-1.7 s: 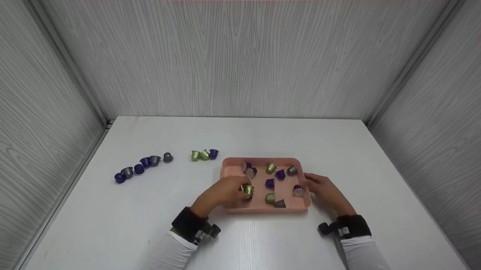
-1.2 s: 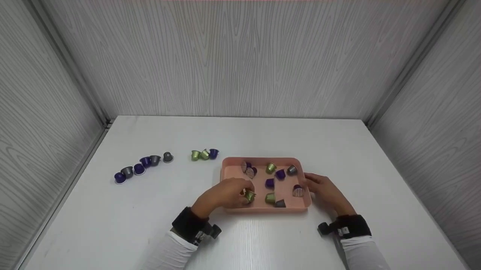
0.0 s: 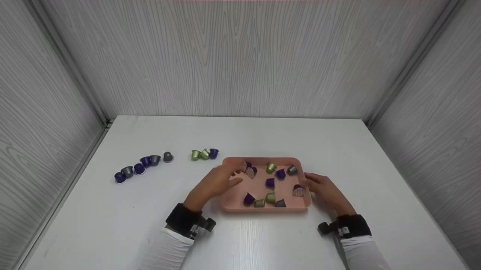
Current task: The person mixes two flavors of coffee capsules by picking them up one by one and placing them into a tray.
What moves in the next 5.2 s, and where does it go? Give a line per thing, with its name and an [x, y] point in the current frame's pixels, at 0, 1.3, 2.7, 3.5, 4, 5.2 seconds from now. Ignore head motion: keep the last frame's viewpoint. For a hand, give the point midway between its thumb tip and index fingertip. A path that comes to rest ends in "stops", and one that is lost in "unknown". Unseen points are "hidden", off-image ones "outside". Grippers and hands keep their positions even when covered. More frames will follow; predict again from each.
green coffee capsule: [195, 155] hidden [197, 156] [199, 158] [209, 157] [229, 172]
left hand: [241, 171] [202, 151] [194, 152] [197, 157] [208, 156] [227, 169]

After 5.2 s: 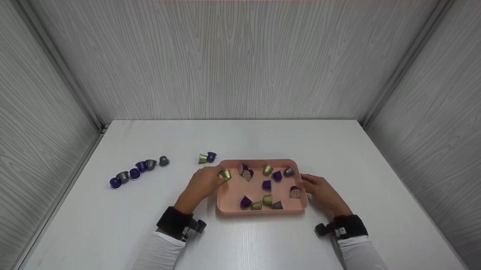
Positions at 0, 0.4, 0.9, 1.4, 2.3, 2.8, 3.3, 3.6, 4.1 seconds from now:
green coffee capsule: [225, 175] [228, 177] [232, 186] [231, 190] [225, 190] stops
left hand: [223, 172] [225, 177] [229, 185] [230, 186] [223, 166] [213, 161] [211, 158] [209, 154] unknown

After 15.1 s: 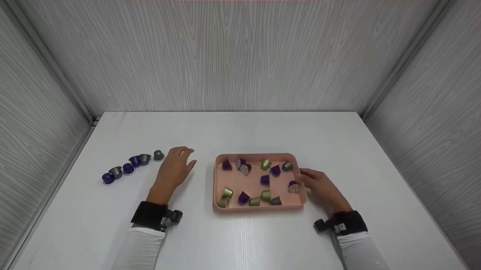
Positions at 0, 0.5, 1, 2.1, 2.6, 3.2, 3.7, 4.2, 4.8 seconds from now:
gray coffee capsule: [158, 155] hidden hidden [167, 162] [174, 160] [185, 155] [201, 155] [206, 157] [217, 160]
left hand: [191, 152] [182, 150] [169, 151] [164, 158] [171, 156] [184, 152] [201, 151] [206, 154] [217, 157]

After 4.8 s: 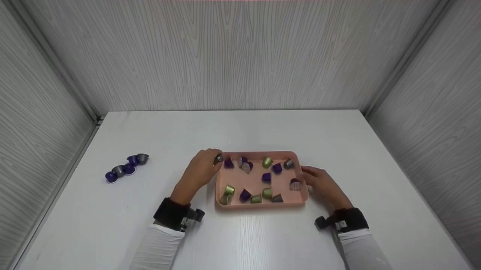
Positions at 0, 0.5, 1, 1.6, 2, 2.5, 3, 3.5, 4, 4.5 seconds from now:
gray coffee capsule: [219, 158] [229, 164] [231, 168] [236, 176] [238, 180] stops
left hand: [219, 156] [230, 158] [232, 161] [236, 173] [237, 176] [237, 174] [227, 165] [210, 158] [210, 167] [205, 161]

